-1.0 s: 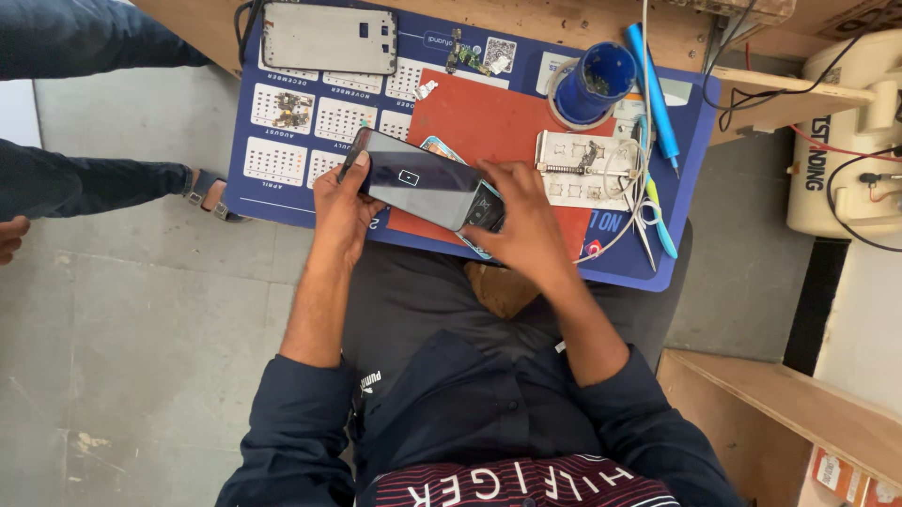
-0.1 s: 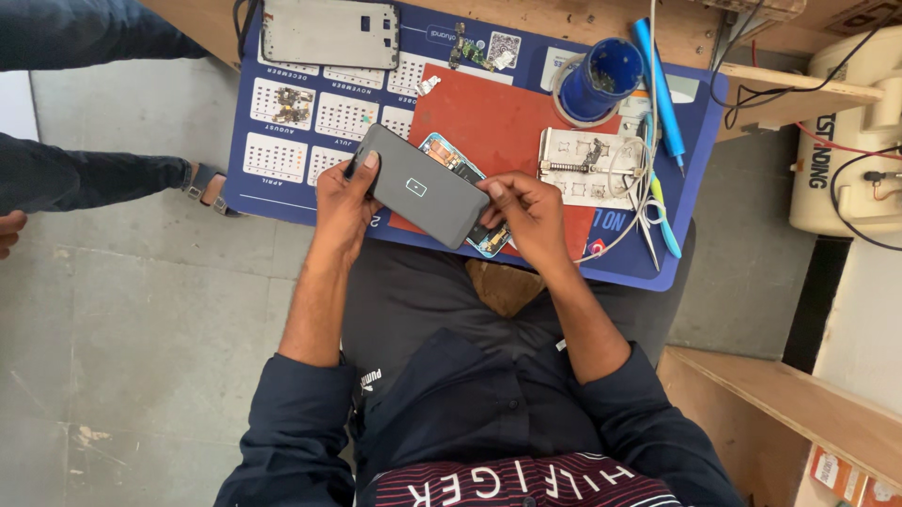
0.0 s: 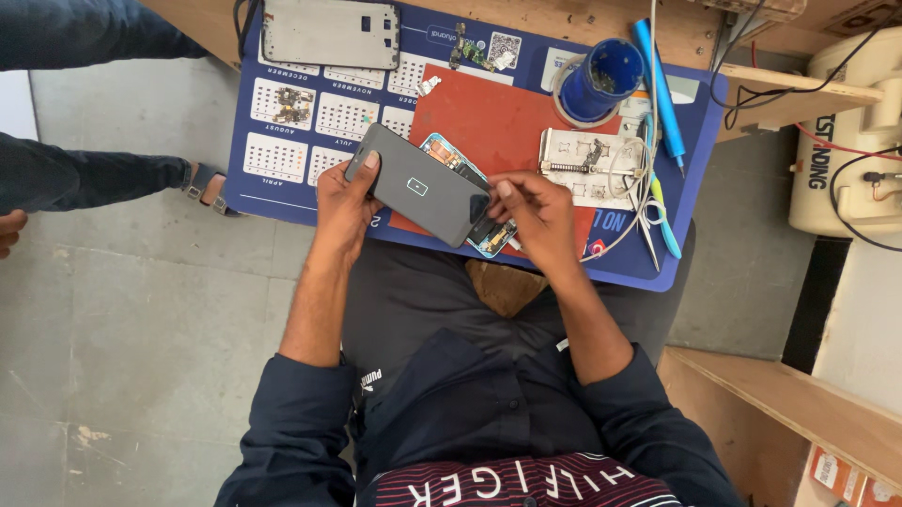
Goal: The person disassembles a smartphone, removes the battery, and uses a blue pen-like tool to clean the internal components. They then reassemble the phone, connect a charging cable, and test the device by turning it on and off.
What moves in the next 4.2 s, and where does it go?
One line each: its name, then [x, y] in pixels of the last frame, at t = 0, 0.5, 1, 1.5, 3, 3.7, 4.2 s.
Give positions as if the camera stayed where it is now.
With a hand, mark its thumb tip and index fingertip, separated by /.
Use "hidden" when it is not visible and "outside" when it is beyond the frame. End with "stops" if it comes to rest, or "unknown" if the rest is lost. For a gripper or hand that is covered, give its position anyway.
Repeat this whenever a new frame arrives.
right hand: [500, 183]/[489, 178] [526, 246]/[537, 229] [524, 247]/[532, 238] [540, 255]/[547, 246] [528, 260]/[537, 253] stops

